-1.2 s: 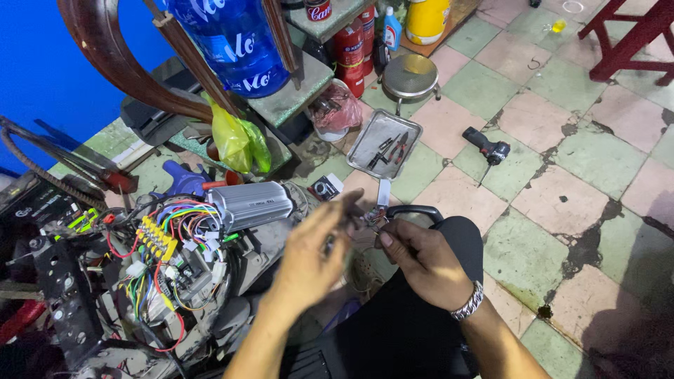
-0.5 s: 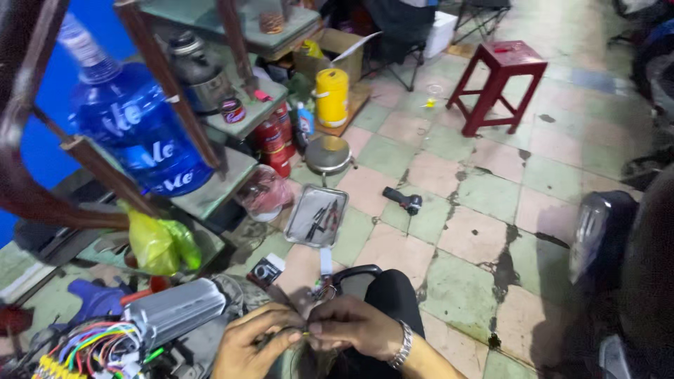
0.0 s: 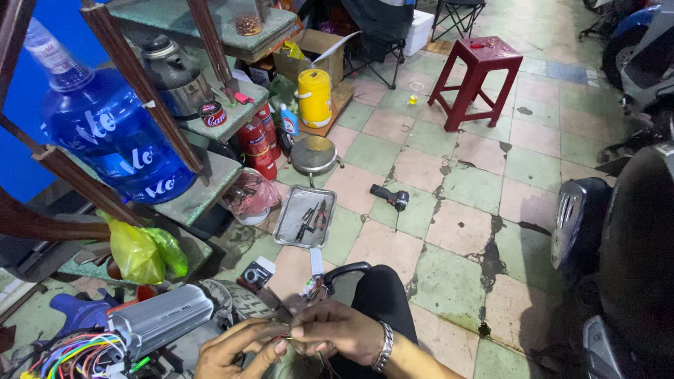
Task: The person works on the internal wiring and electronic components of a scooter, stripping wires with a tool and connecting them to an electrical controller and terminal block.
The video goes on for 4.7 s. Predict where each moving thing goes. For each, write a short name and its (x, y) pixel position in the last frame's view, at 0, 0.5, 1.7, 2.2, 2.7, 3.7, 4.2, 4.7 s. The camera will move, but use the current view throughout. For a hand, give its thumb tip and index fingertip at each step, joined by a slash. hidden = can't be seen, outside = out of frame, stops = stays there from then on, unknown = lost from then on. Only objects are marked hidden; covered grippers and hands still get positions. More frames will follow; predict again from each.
bunch of thin colored wires: (290, 338) (283, 339) (274, 310) (271, 304) (233, 342) outside outside (312, 374)
left hand: (282, 344)/(283, 326) (275, 344)/(278, 332) (268, 315)/(259, 301) (262, 324)/(253, 307) (248, 363)/(230, 334) outside outside outside/(302, 372)
right hand: (296, 332)/(298, 345) (288, 339)/(290, 356) (275, 319)/(276, 319) (276, 312)/(275, 313) (231, 330)/(223, 337) outside/(248, 377) (294, 369)/(291, 371) (315, 339)/(313, 348)

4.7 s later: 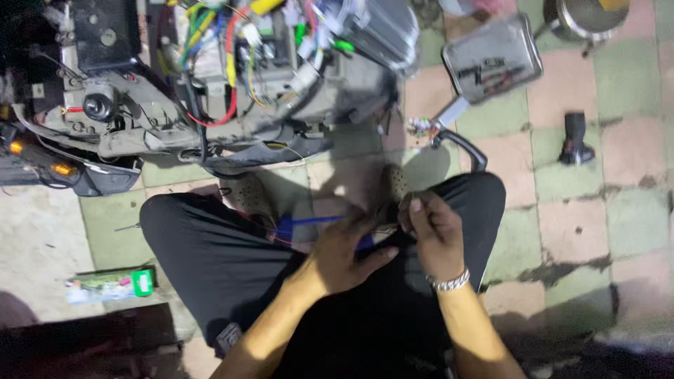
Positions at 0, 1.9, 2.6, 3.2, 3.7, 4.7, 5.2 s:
bunch of thin colored wires: (388, 223) hidden outside outside outside outside outside
left hand: (393, 254)/(383, 213) outside outside outside outside outside outside
right hand: (415, 201)/(404, 204) outside outside outside outside outside outside

